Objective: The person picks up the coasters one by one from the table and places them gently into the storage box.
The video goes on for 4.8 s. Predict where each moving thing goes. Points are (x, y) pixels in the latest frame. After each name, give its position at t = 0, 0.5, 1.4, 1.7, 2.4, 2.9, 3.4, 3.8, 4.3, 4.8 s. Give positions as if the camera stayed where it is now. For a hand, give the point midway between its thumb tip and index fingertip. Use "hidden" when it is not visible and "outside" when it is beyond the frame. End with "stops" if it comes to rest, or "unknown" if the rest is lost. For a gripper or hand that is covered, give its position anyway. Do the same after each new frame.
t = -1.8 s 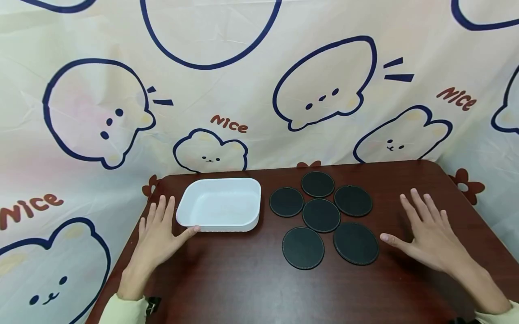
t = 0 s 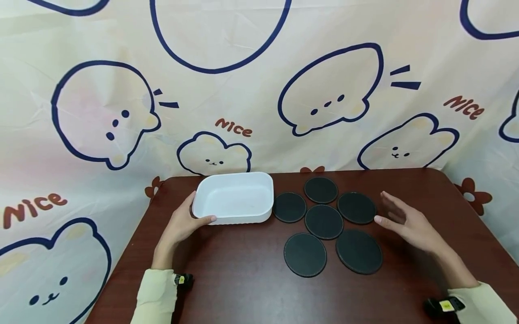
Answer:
round black coaster: (357, 208) (357, 208) (357, 208) (356, 208) (361, 206) (361, 206) (361, 200) (348, 197) (328, 192) (309, 190)
right hand: (374, 205) (372, 195) (355, 198) (354, 200) (362, 197) (363, 196) (364, 189) (353, 185) (337, 183) (319, 182)

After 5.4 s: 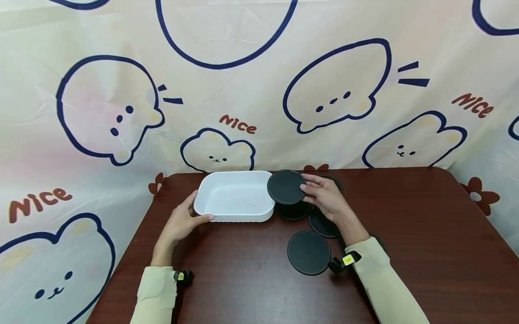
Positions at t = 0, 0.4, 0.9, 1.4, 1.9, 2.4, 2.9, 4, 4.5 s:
round black coaster: (286, 187) (272, 187) (256, 186) (244, 188) (236, 191) (238, 196) (241, 204) stops
right hand: (297, 179) (280, 180) (266, 179) (252, 180) (242, 182) (240, 188) (249, 178) (292, 182) (318, 190)

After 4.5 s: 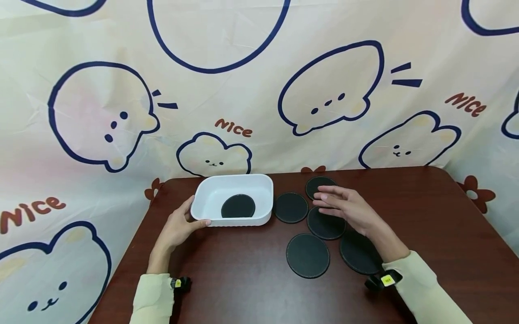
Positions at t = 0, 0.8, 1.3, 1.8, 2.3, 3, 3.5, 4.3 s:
round black coaster: (362, 252) (362, 252) (362, 252) (362, 252) (362, 252) (364, 253) (365, 252) (352, 234)
right hand: (315, 192) (345, 204) (362, 215) (365, 228) (357, 243) (358, 240) (361, 240) (355, 220)

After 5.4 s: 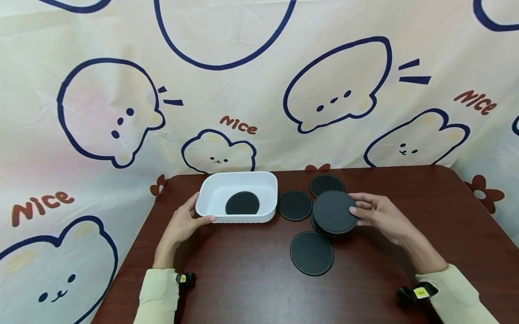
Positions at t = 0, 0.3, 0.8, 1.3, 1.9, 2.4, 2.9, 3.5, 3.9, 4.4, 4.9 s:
round black coaster: (335, 212) (330, 208) (320, 206) (310, 202) (294, 199) (277, 195) (262, 195) (251, 191) (245, 191) (242, 191) (239, 196)
right hand: (344, 202) (339, 198) (329, 196) (320, 194) (303, 189) (285, 186) (269, 185) (259, 183) (253, 183) (247, 182) (243, 186)

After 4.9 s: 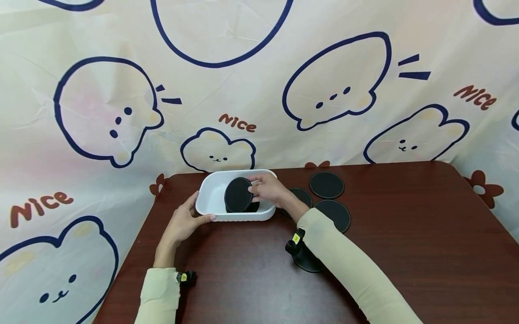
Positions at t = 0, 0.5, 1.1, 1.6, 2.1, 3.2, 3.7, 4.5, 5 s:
right hand: (243, 184) (246, 181) (274, 176) (295, 176) (318, 172) (323, 175) (323, 175) (329, 176) (332, 177)

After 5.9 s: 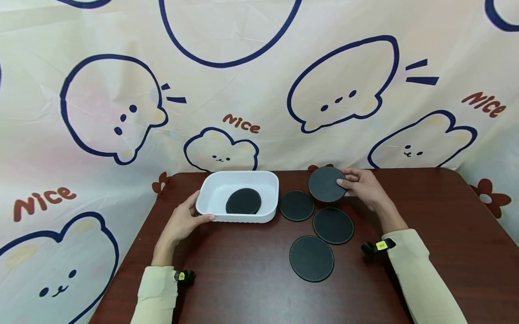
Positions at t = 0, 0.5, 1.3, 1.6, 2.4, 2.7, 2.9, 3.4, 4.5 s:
round black coaster: (328, 184) (322, 183) (309, 188) (296, 192) (274, 191) (266, 191) (262, 191) (254, 191) (238, 198)
right hand: (333, 175) (329, 174) (316, 178) (302, 182) (281, 182) (272, 183) (268, 183) (261, 182) (242, 188)

